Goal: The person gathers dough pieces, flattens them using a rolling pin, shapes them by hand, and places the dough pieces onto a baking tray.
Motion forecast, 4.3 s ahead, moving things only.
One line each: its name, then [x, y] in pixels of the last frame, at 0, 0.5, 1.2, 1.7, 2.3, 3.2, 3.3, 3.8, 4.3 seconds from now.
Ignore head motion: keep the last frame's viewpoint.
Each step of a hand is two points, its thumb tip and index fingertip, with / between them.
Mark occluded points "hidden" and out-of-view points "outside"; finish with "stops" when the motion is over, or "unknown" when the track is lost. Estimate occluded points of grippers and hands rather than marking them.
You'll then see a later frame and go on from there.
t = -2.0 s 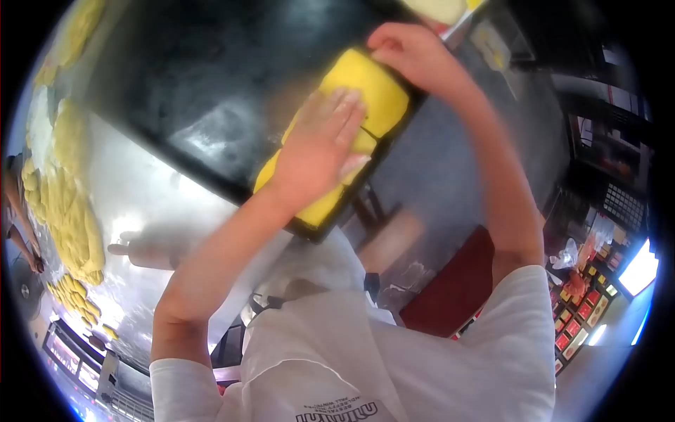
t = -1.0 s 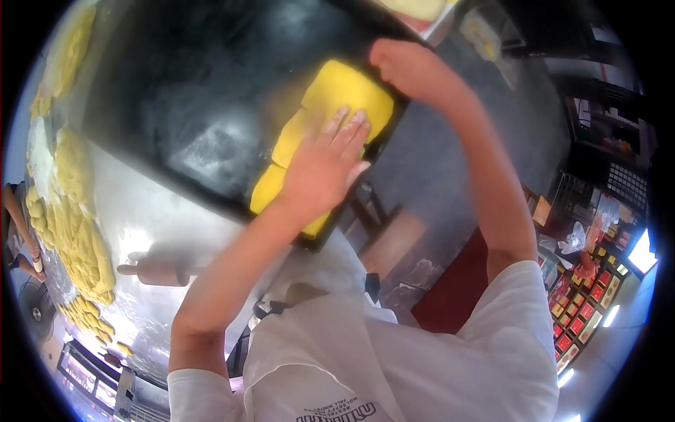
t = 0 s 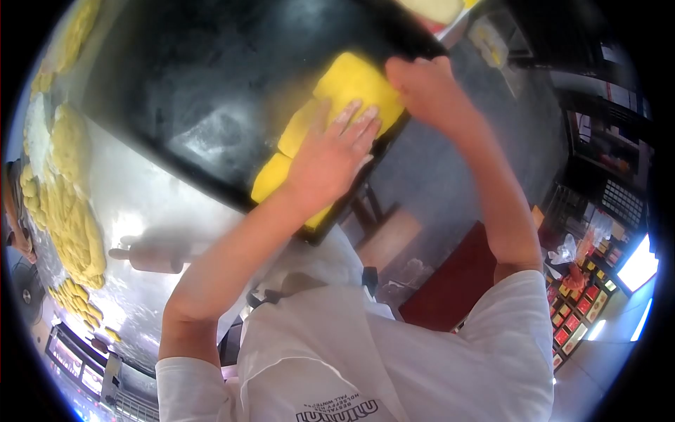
wooden rolling pin: [156, 256] [156, 256] [156, 256] [156, 256] [152, 254] [156, 223] [153, 220] [157, 204] [176, 199]
yellow dough square: hidden hidden hidden [94, 315] [94, 315] [105, 306] [119, 308] [152, 308] [152, 308]
left hand: [363, 156]/[377, 125] [376, 140]/[385, 106] [255, 248]/[253, 226] [187, 300]/[178, 289] [123, 334]/[118, 332] [103, 312]/[99, 308] [114, 312]/[110, 305] [49, 260]/[35, 244] [42, 129]/[36, 125]
right hand: [409, 88]/[400, 85] [411, 73]/[403, 65] [391, 58]/[383, 55] [411, 70]/[396, 51] [163, 279]/[132, 266] [159, 246]/[138, 226] [157, 243]/[136, 224] [160, 227]/[138, 201] [180, 216]/[156, 190]

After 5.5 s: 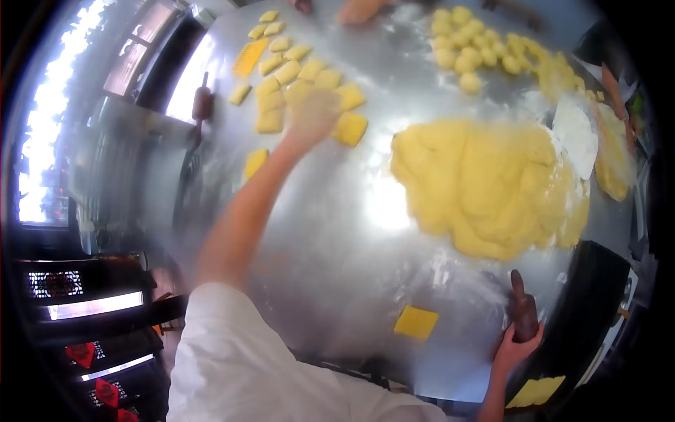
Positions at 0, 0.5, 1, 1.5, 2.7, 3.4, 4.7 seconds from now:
yellow dough square: [350, 129] [353, 125] [395, 260] [403, 309] stops
yellow dough square: [309, 111] [309, 111] [309, 111] [309, 111] [309, 111] [325, 137] [486, 279]
left hand: [337, 114]/[331, 100] [353, 122]/[333, 122] [397, 262]/[395, 248] [256, 166]/[247, 169] [296, 129]/[292, 130] [323, 134]/[315, 129] [352, 94]/[348, 82]

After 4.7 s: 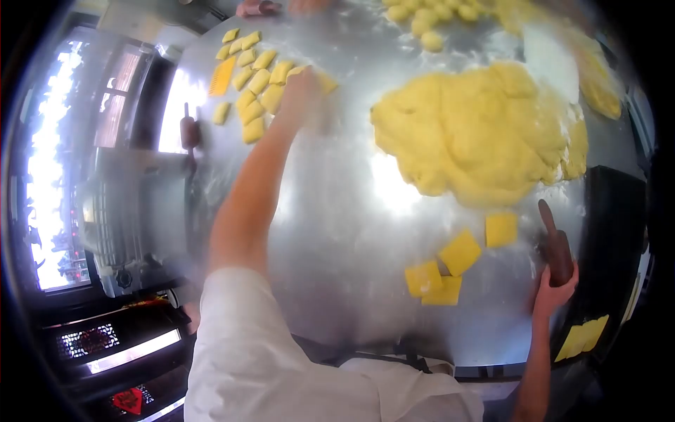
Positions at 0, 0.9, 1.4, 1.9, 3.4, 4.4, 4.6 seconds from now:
yellow dough square: [324, 82] [387, 225] [413, 238] stops
yellow dough square: [253, 130] [253, 130] [253, 130] [263, 132] [380, 298] stops
yellow dough square: [272, 98] [272, 98] [272, 98] [272, 98] [272, 98] [301, 133] [362, 205]
left hand: [322, 83]/[315, 74] [382, 218]/[378, 204] [246, 153]/[242, 150] [250, 126]/[254, 133] [286, 132]/[276, 122] [306, 128]/[300, 129] [362, 196]/[357, 183]

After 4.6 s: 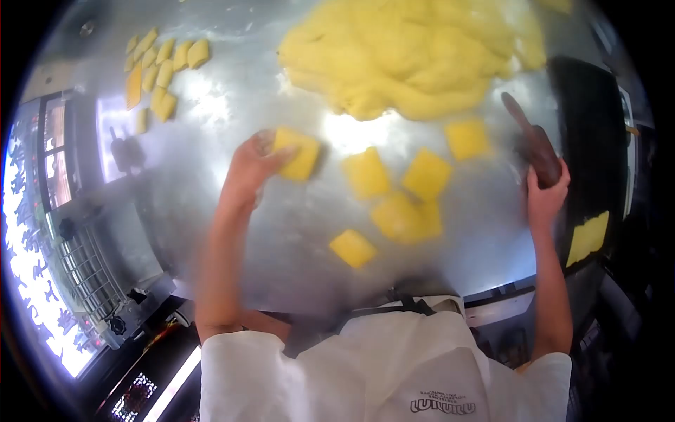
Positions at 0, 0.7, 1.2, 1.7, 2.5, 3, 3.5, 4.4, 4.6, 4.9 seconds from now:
wooden rolling pin: [542, 155] [541, 156] [544, 159] [545, 161] [543, 163] [535, 200] [537, 215] [527, 208] [519, 220] [466, 239]
yellow dough square: [467, 138] [467, 138] [475, 162] [500, 237] [482, 225] [482, 225] [473, 240] [465, 250] stops
yellow dough square: [296, 155] [283, 208] stops
left hand: [290, 145]/[284, 133] [459, 150]/[460, 121] [483, 160]/[467, 147] [487, 248]/[500, 235] [447, 256]/[454, 233] [455, 252]/[459, 227] [466, 258]/[474, 230] [495, 248]/[482, 217] [467, 258]/[455, 235] [422, 228]/[408, 239]
right hand: [533, 169]/[560, 159] [536, 172]/[563, 161] [539, 175]/[564, 165] [541, 178]/[565, 165] [541, 181]/[564, 166] [529, 218]/[555, 205] [530, 231]/[556, 219] [525, 229]/[547, 208] [516, 248]/[535, 212] [481, 244]/[488, 208]

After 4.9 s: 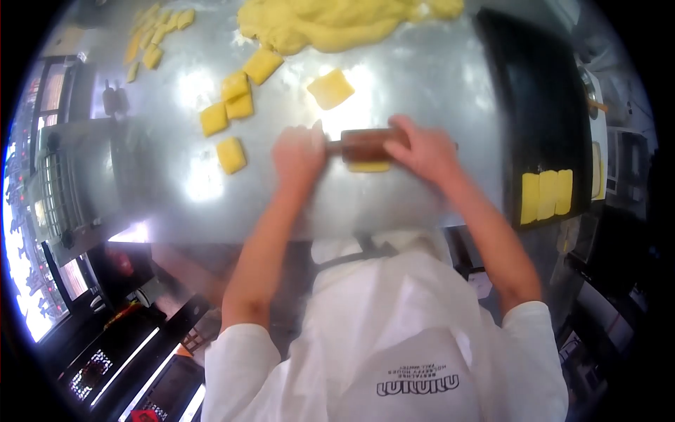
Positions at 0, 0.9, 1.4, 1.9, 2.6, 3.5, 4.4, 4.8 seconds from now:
wooden rolling pin: [371, 146] [437, 126] [451, 159] [444, 147] [376, 178] [469, 128] [457, 130] [458, 129]
yellow dough square: [368, 164] [374, 161] [379, 168] [378, 168] [374, 155] [379, 165] [387, 156] [390, 152]
left hand: [320, 127]/[311, 144] [362, 140]/[353, 121] [379, 162]/[354, 125] [384, 167]/[370, 129] [334, 152]/[320, 167] [373, 155]/[369, 138] [426, 161]/[394, 116] [380, 133]/[352, 112]
right hand: [388, 149]/[396, 120] [452, 138]/[464, 128] [445, 182]/[475, 163] [439, 174]/[466, 150] [391, 176]/[408, 148] [486, 148]/[488, 142] [478, 145]/[477, 140] [482, 140]/[476, 137]

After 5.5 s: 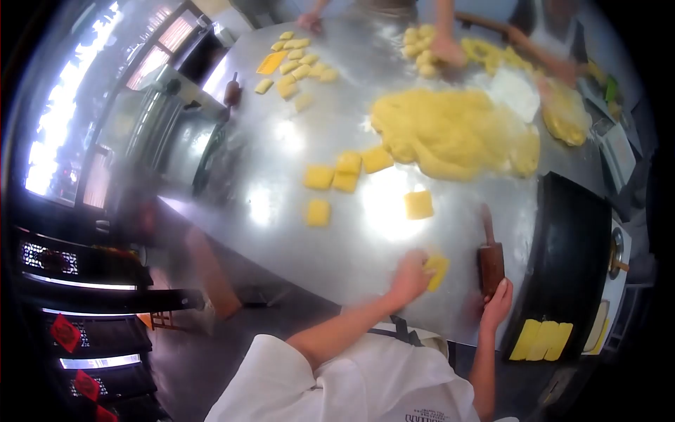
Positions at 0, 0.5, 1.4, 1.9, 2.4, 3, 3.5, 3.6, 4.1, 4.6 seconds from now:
yellow dough square: [433, 271] [389, 217] [374, 49] stops
left hand: [432, 272]/[422, 258] [377, 210]/[379, 207] [403, 222]/[407, 224] [401, 248]/[404, 248] [402, 248]/[403, 248] [386, 104]/[378, 90] [413, 156]/[414, 147] [418, 190]/[423, 183] [400, 261]/[402, 254] [397, 258]/[401, 253]
right hand: [505, 281]/[500, 279] [500, 281]/[500, 279] [489, 285]/[500, 278] stops

